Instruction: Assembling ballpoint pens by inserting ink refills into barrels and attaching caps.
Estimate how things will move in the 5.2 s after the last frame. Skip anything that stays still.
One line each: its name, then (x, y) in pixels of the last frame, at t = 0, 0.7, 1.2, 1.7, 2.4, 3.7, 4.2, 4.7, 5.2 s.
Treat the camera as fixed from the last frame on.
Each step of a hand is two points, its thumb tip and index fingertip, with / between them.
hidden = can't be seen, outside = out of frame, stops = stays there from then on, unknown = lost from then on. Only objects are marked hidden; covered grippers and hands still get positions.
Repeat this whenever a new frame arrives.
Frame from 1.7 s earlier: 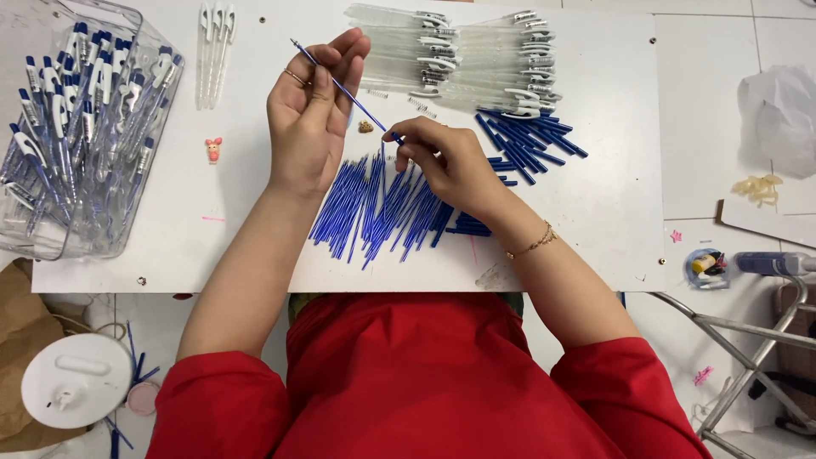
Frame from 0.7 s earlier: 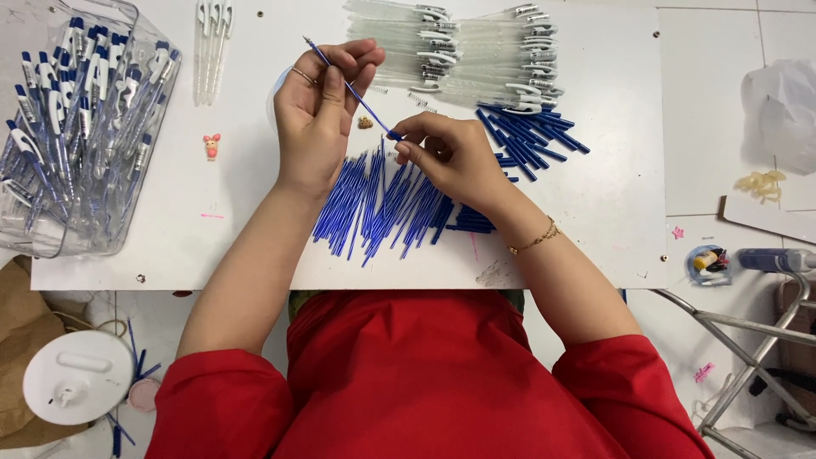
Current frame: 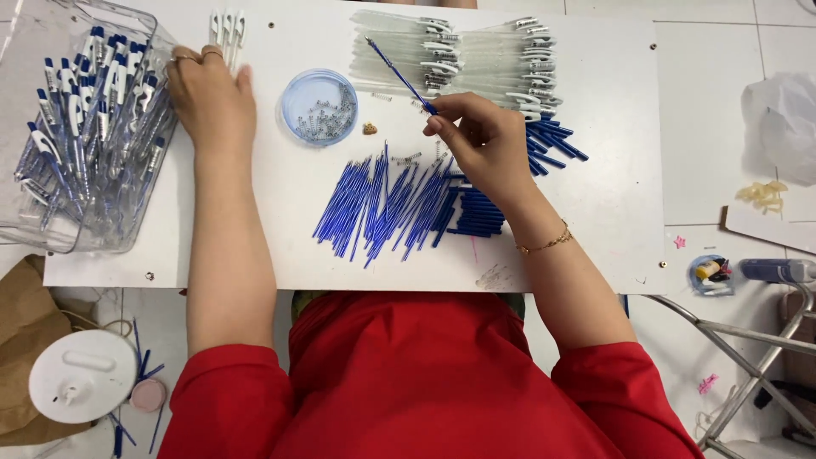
blue ink refill: (396, 71) (441, 48) (437, 56) (423, 85) (420, 91) (418, 97) (411, 116) hidden hidden
dark blue pen cap tube: (432, 110) (469, 89) (469, 90) (465, 95) (463, 99) (466, 104) hidden hidden hidden
clear pen barrel with white clip: (214, 34) (288, 59) (283, 64) (316, 75) (318, 71) (344, 83) (406, 116) (413, 120) hidden
clear pen barrel with white clip: (227, 36) (306, 67) (305, 51) stops
clear pen barrel with white clip: (237, 40) (313, 74) (287, 82) stops
left hand: (240, 67)/(214, 55) (279, 87)/(289, 80) (266, 79)/(279, 63) (307, 66)/(321, 61) (310, 62)/(322, 60) (321, 69)/(338, 71) (391, 112)/(403, 109) (396, 102)/(407, 105) (83, 106)/(66, 103)
right hand: (428, 121)/(426, 107) (464, 100)/(465, 89) (466, 102)/(463, 88) (470, 100)/(462, 87) (470, 101)/(462, 91) (470, 110)/(462, 97) (449, 131)/(445, 117) (465, 123)/(454, 71) (478, 105)/(477, 98)

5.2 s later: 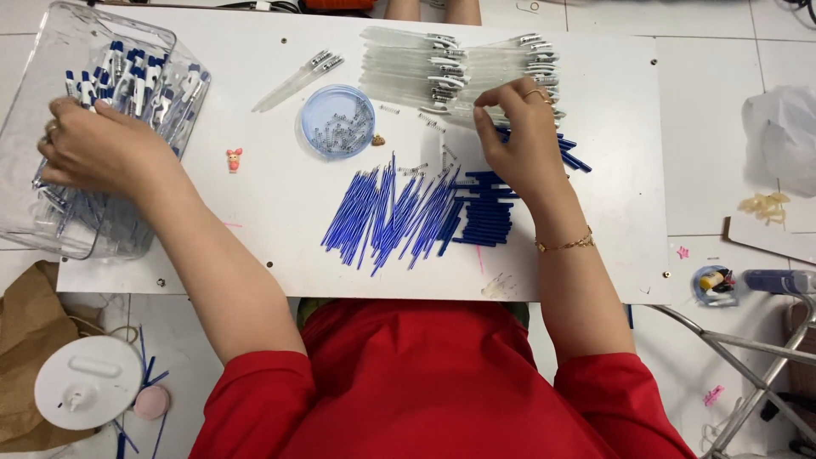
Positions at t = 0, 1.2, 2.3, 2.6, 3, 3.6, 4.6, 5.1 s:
clear pen barrel with white clip: (292, 80) (297, 80) (416, 122) (416, 119) (414, 119) (404, 111) (404, 111) (416, 124)
small metal spring: hidden (449, 127) (464, 105) (468, 104) (463, 109) hidden hidden hidden
blue ink refill: hidden hidden hidden hidden hidden hidden (537, 98) (499, 114)
left hand: (97, 112)/(81, 108) (281, 83)/(276, 87) (409, 118)/(402, 109) (410, 118)/(401, 109) (414, 119)/(401, 112) (405, 113)/(394, 108) (397, 110)/(391, 103) (411, 124)/(403, 112)
right hand: (479, 112)/(478, 106) (480, 134)/(455, 128) (473, 103)/(477, 92) (478, 100)/(482, 89) (469, 104)/(464, 92) (465, 132)/(458, 128) (493, 100)/(511, 91) (465, 124)/(464, 98)

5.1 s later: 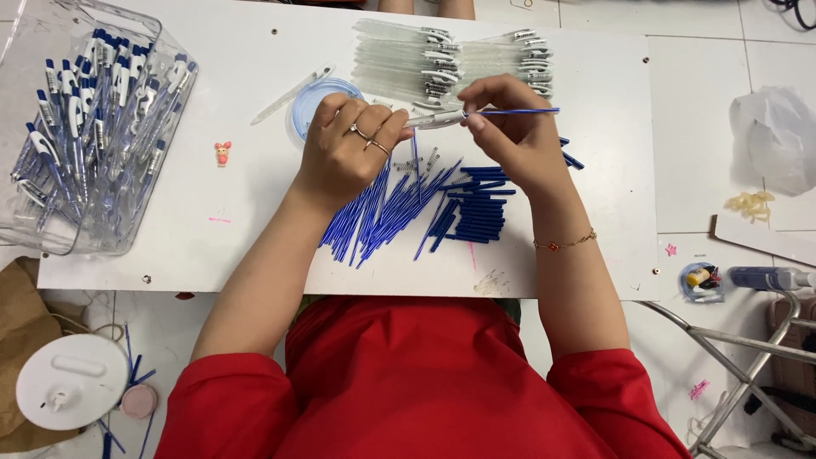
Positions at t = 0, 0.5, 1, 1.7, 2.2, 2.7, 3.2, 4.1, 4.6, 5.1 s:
clear pen barrel with white clip: (418, 122) (429, 135) (388, 96) (400, 113) (414, 125) (401, 115) (402, 114) (405, 116) (411, 119) (432, 136)
blue ink refill: (500, 112) (433, 135) (385, 97) (402, 113) (416, 128) (402, 115) (403, 114) (406, 116) (412, 119) (433, 136)
dark blue pen cap tube: hidden hidden hidden hidden (454, 134) (487, 106) (465, 117) (461, 121) (458, 126) (469, 140)
dark blue pen cap tube: hidden hidden hidden (470, 128) (474, 135) (480, 145) stops
left hand: (410, 121)/(402, 109) (422, 129)/(418, 120) (381, 94)/(373, 89) (389, 104)/(389, 97) (391, 115)/(400, 115) (386, 105)/(387, 103) (385, 102)/(388, 104) (389, 105)/(392, 106) (389, 106)/(396, 109) (419, 128)/(425, 128)
right hand: (466, 123)/(465, 95) (493, 102)/(429, 93) (481, 159)/(476, 152) (487, 158)/(478, 159) (456, 127)/(444, 132) (488, 99)/(487, 100) (480, 117)/(476, 114) (472, 121)/(470, 118) (467, 127)/(464, 121) (477, 111)/(467, 99)

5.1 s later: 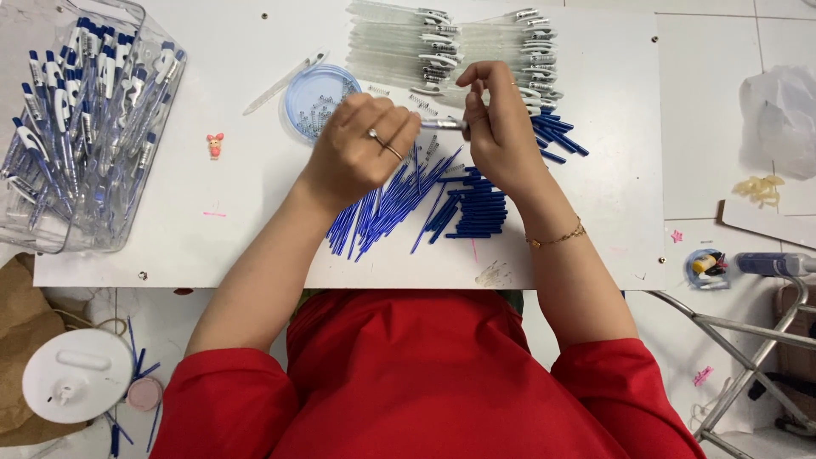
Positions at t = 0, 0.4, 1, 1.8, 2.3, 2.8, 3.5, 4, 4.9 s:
clear pen barrel with white clip: (425, 122) (427, 122) (38, 155) hidden hidden hidden hidden hidden hidden
dark blue pen cap tube: (464, 126) (457, 122) (23, 131) hidden hidden hidden hidden hidden hidden
dark blue pen cap tube: (471, 131) (471, 131) (471, 131) (471, 131) (471, 131) (490, 147) (386, 50) (405, 81) (425, 96)
blue ink refill: (411, 152) (411, 152) (411, 152) hidden hidden hidden hidden (462, 76) (514, 59)
left hand: (412, 114)/(417, 114) (413, 124)/(422, 117) (48, 147)/(38, 167) (456, 119)/(465, 103) (461, 127)/(475, 118) (454, 128)/(455, 128) (395, 63)/(405, 60) (408, 73)/(410, 80) (422, 94)/(427, 92)
right hand: (472, 95)/(461, 82) (456, 111)/(443, 68) (552, 348)/(483, 286) (537, 244)/(564, 230) (567, 267)/(655, 269) outside (423, 155)/(415, 156) (468, 72)/(463, 75) (534, 50)/(532, 47)

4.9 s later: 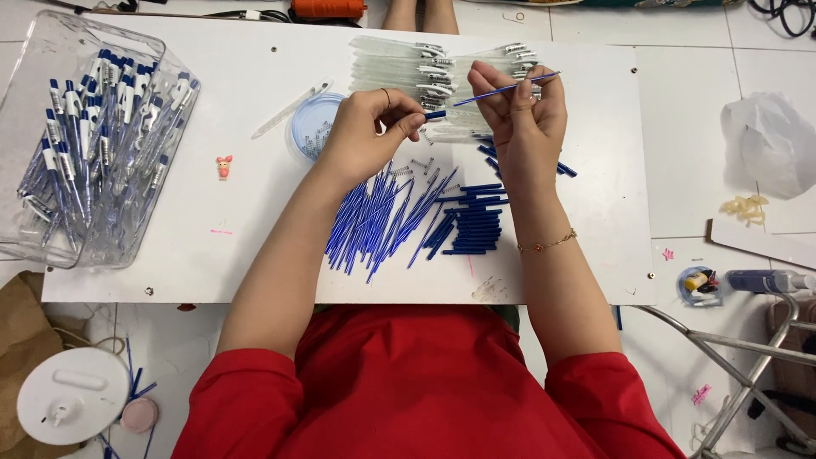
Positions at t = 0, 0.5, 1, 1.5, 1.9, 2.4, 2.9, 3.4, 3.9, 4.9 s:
dark blue pen cap tube: (432, 116) (435, 119) (399, 120) (372, 120) (372, 113) (365, 107) (380, 115) (394, 124) (411, 91) (409, 115)
blue ink refill: (505, 89) (499, 95) (482, 94) (477, 99) (479, 95) (490, 88) (475, 90) (475, 91) (480, 81) (455, 103)
left hand: (422, 121)/(426, 119) (425, 128)/(428, 123) (408, 93)/(410, 88) (367, 92)/(343, 89) (383, 115)/(364, 99) (382, 106)/(351, 92) (367, 105)/(360, 100) (366, 116)/(376, 105) (403, 100)/(400, 95) (418, 119)/(423, 103)
right hand: (523, 83)/(521, 80) (517, 86)/(515, 78) (503, 93)/(506, 88) (494, 92)/(497, 92) (498, 87)/(497, 86) (508, 82)/(506, 80) (490, 81)/(492, 80) (488, 83)/(489, 83) (498, 80)/(498, 77) (457, 103)/(461, 94)

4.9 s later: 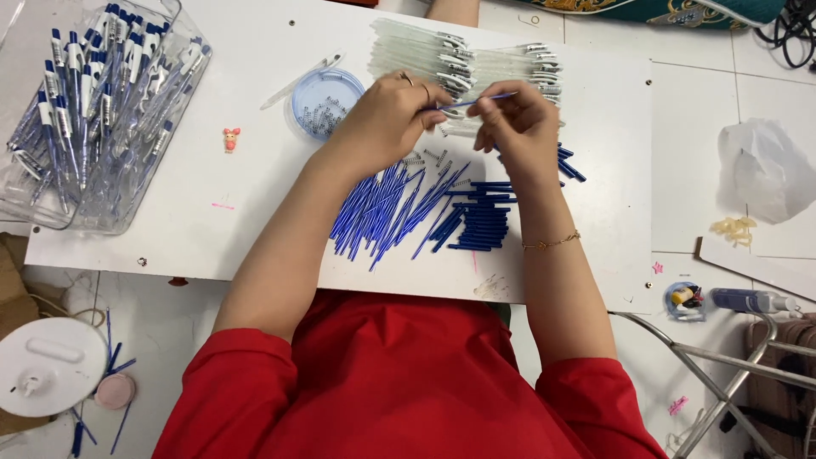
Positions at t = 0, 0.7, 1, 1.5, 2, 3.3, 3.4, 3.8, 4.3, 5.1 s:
blue ink refill: (476, 102) (414, 91) (415, 81) (418, 96) (420, 107) (426, 112) stops
small metal spring: hidden hidden hidden hidden (484, 110) (468, 109) (470, 107) (481, 106) (471, 112) (480, 108)
left hand: (438, 114)/(444, 98) (393, 101)/(393, 75) (391, 93)/(391, 67) (387, 121)/(394, 104) (389, 107)/(396, 109) (385, 108)/(398, 115) (385, 107)/(397, 115) (388, 106)/(397, 115) (395, 104)/(400, 110) (396, 104)/(401, 109)
right hand: (479, 101)/(484, 93) (435, 157)/(429, 146) (430, 160)/(425, 153) (450, 146)/(432, 139) (493, 110)/(484, 102) (483, 110)/(472, 106) (485, 110)/(475, 105) (488, 106)/(485, 99) (482, 108)/(479, 100) (488, 104)/(485, 95)

